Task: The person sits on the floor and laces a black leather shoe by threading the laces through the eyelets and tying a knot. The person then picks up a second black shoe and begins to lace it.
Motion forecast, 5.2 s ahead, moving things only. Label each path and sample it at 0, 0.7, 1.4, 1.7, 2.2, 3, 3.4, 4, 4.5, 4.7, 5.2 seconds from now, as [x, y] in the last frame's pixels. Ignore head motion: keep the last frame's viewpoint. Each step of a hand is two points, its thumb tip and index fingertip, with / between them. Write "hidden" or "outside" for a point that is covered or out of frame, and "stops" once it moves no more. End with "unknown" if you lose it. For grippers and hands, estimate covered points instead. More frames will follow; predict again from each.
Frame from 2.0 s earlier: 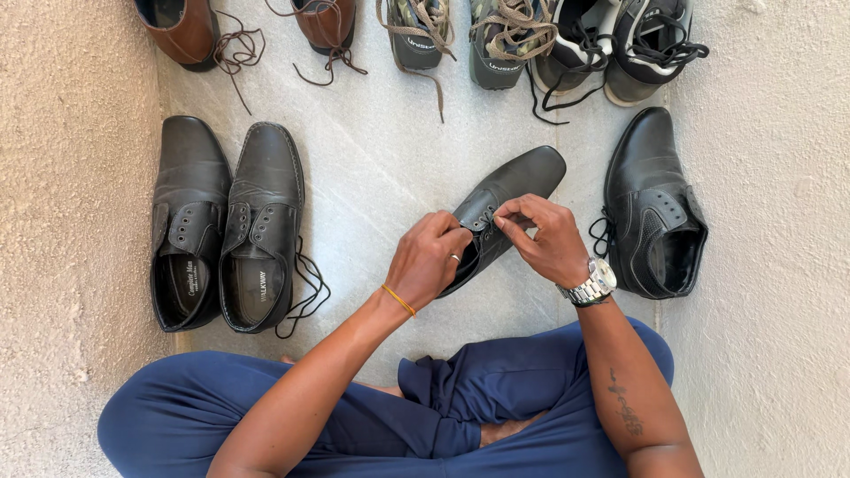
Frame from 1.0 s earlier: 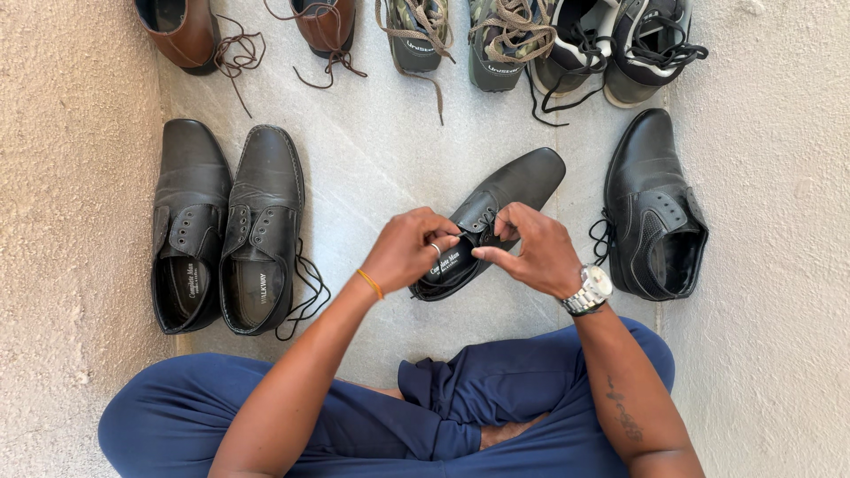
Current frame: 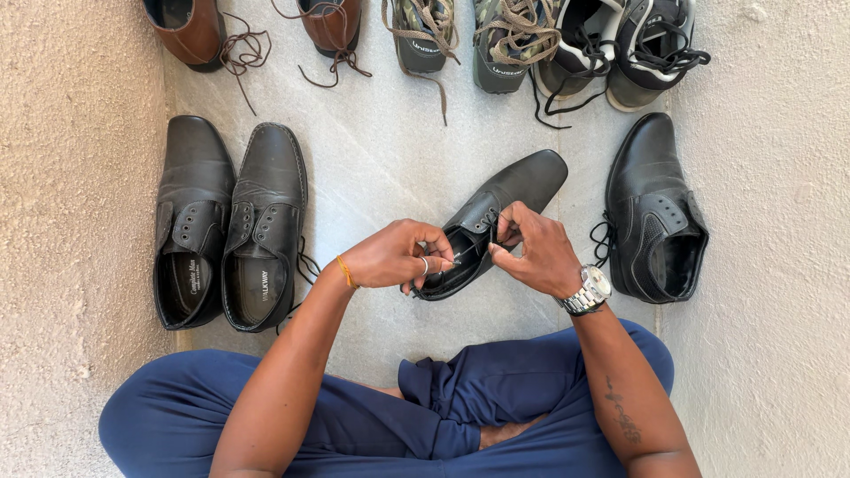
black shoelace: [467, 244] [425, 239] [480, 232] [481, 245] [487, 230] [484, 236] [479, 239] [477, 239] [484, 230] stops
left hand: [447, 266]/[446, 268] [401, 189]/[403, 184] [465, 249]/[465, 247] [478, 257]/[477, 253] [467, 238]/[464, 232] [467, 232]/[472, 219] [470, 227]/[471, 226] [468, 229]/[471, 225] stops
right hand: [492, 247]/[507, 232] [493, 248]/[508, 232] [497, 235]/[501, 230] [485, 248]/[483, 238] [500, 227]/[496, 226] [492, 244]/[490, 237] [480, 238]/[483, 242] [480, 234]/[484, 239] [494, 220]/[497, 223] [493, 219]/[492, 213] [479, 257]/[481, 217]

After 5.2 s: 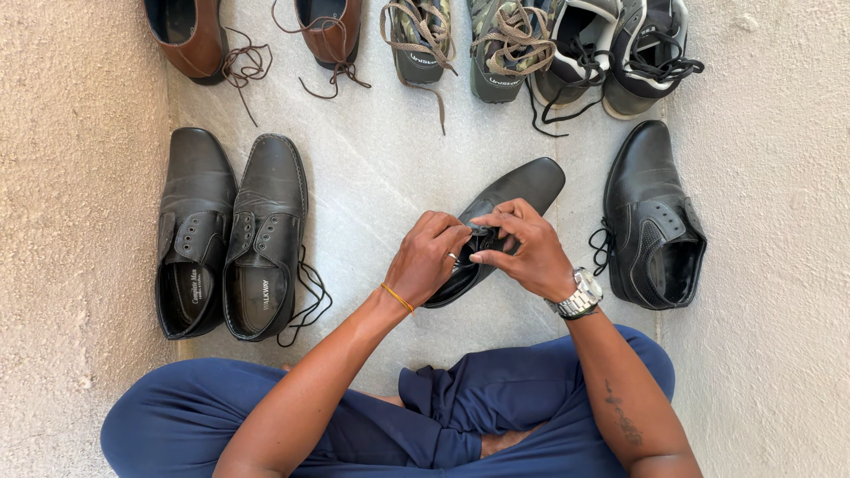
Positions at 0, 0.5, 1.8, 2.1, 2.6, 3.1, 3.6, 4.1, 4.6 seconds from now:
black shoelace: [481, 238] [478, 235] [493, 222] [494, 223] [482, 231] [488, 225] [493, 224] [488, 226] [484, 229]
left hand: [463, 240]/[468, 230] [461, 241]/[467, 233] [462, 246]/[466, 234] [453, 242]/[466, 230] [450, 244]/[466, 230] [445, 246]/[463, 231] [450, 242]/[465, 229] [441, 253]/[441, 247] [456, 276]/[463, 271]
right hand: [474, 261]/[475, 222] [474, 246]/[479, 224] [544, 177]/[538, 191] [570, 182]/[564, 182] [491, 225]/[492, 217] [504, 205]/[509, 204] [530, 196]/[527, 192] [541, 174]/[539, 170] [534, 178]/[531, 171]

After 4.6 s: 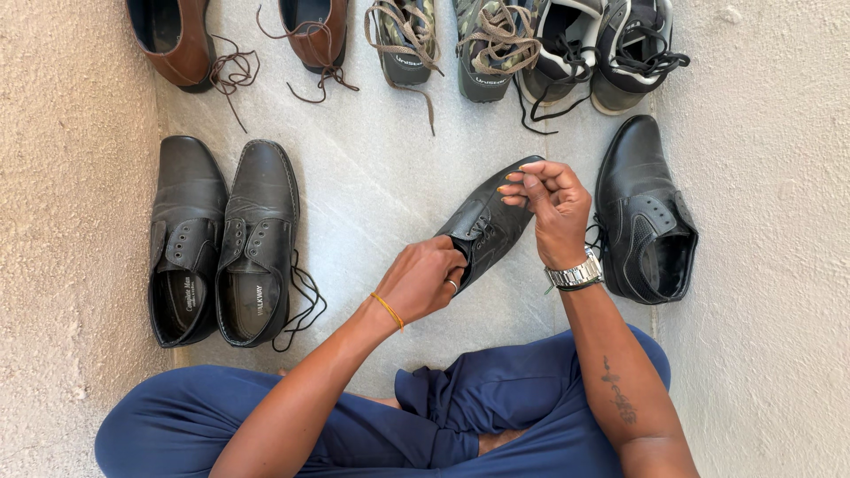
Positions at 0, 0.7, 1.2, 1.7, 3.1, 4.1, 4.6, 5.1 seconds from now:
black shoelace: [478, 227] [467, 233] [468, 240] [471, 239] [479, 232] [478, 232] [493, 240] [521, 235]
left hand: [452, 275]/[459, 270] [444, 229]/[439, 223] [426, 231]/[432, 224] [468, 257]/[475, 245] [453, 257]/[470, 245] [471, 249]/[469, 242] [458, 254]/[459, 231] [450, 250]/[450, 224]
right hand: [527, 175]/[524, 168] [464, 269]/[463, 260] [513, 250]/[512, 263] [482, 256]/[480, 260] [488, 248]/[485, 253] [486, 251]/[489, 243] [557, 228]/[550, 229] [651, 174]/[640, 174]

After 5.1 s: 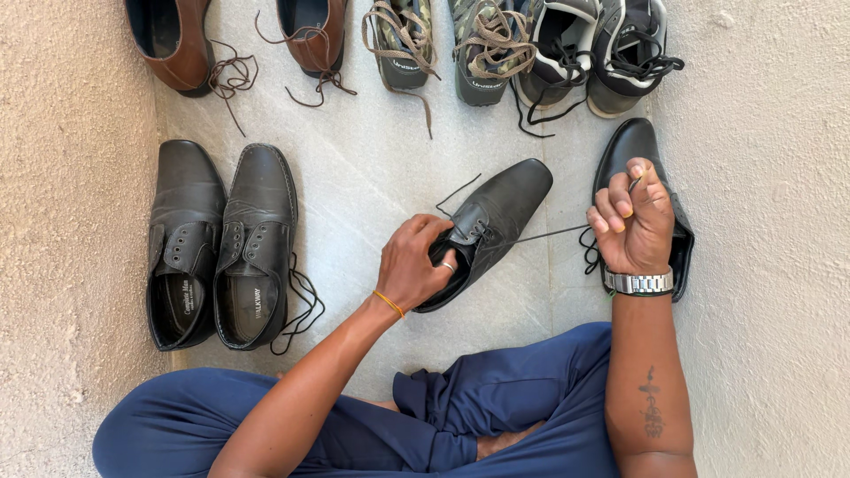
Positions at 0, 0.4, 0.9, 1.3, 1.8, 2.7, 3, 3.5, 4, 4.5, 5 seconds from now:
black leather shoe: [481, 232] [474, 239] [467, 243] [445, 263] [446, 266] [444, 271] [447, 271] [447, 274] [444, 277] stops
black shoelace: [518, 239] [480, 241] [470, 247] [446, 268] [448, 274] [446, 281] stops
left hand: [447, 255]/[447, 229] [438, 261]/[452, 218] [439, 270]/[450, 218] [421, 311]/[419, 249] [438, 278]/[436, 274] [431, 287]/[426, 283] [422, 267]/[426, 288] [418, 271]/[420, 282] [425, 285]/[426, 278] [431, 288]/[430, 283] [427, 289]/[427, 285]
right hand: [647, 178]/[635, 178] [504, 245]/[513, 229] [481, 261]/[488, 254] [463, 282]/[470, 276] [465, 286]/[472, 281] [467, 292]/[470, 278] [463, 288]/[475, 287] [466, 294]/[472, 293] [460, 280]/[462, 273] stops

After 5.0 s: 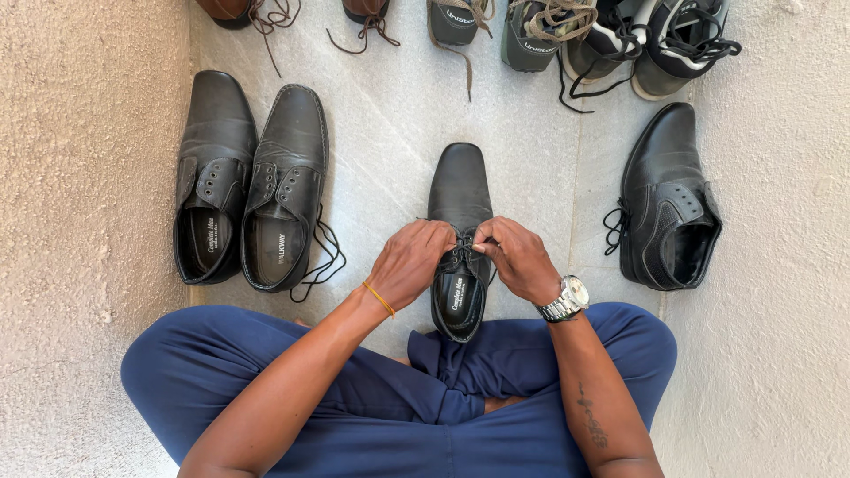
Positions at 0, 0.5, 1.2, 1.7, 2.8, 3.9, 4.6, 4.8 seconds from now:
left hand: [446, 247]/[446, 243] [453, 244]/[447, 241] [454, 251]/[448, 248] [451, 245]/[445, 242] [443, 267]/[430, 260] [452, 268]/[446, 259] [448, 266]/[440, 261] [446, 277]/[455, 252]
right hand: [478, 244]/[483, 240] [477, 244]/[482, 241] [474, 253]/[479, 245] [478, 248]/[485, 246] [482, 268]/[490, 262] [476, 267]/[483, 260] [479, 271]/[486, 264] [479, 269]/[482, 258]

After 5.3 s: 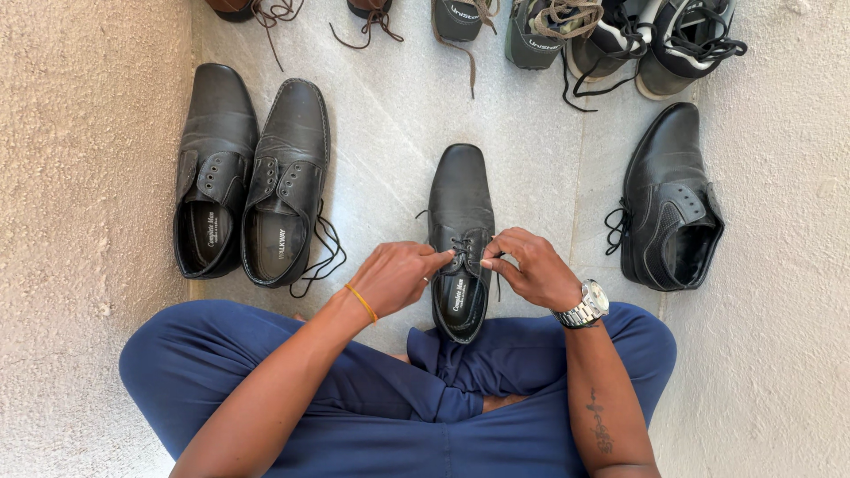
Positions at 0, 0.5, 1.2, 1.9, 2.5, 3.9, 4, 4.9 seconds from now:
left hand: [421, 276]/[449, 252] [444, 274]/[431, 276] [449, 264]/[450, 259] [444, 241]/[449, 226] [449, 268]/[423, 268] [425, 269]/[415, 270] [427, 261]/[415, 264] [449, 252]/[428, 284]
right hand: [484, 266]/[490, 257] [485, 265]/[467, 245] [482, 263]/[463, 245] [482, 265]/[467, 229] [474, 262]/[479, 251] [500, 266]/[504, 265] [503, 262]/[505, 261] [474, 251]/[491, 266]

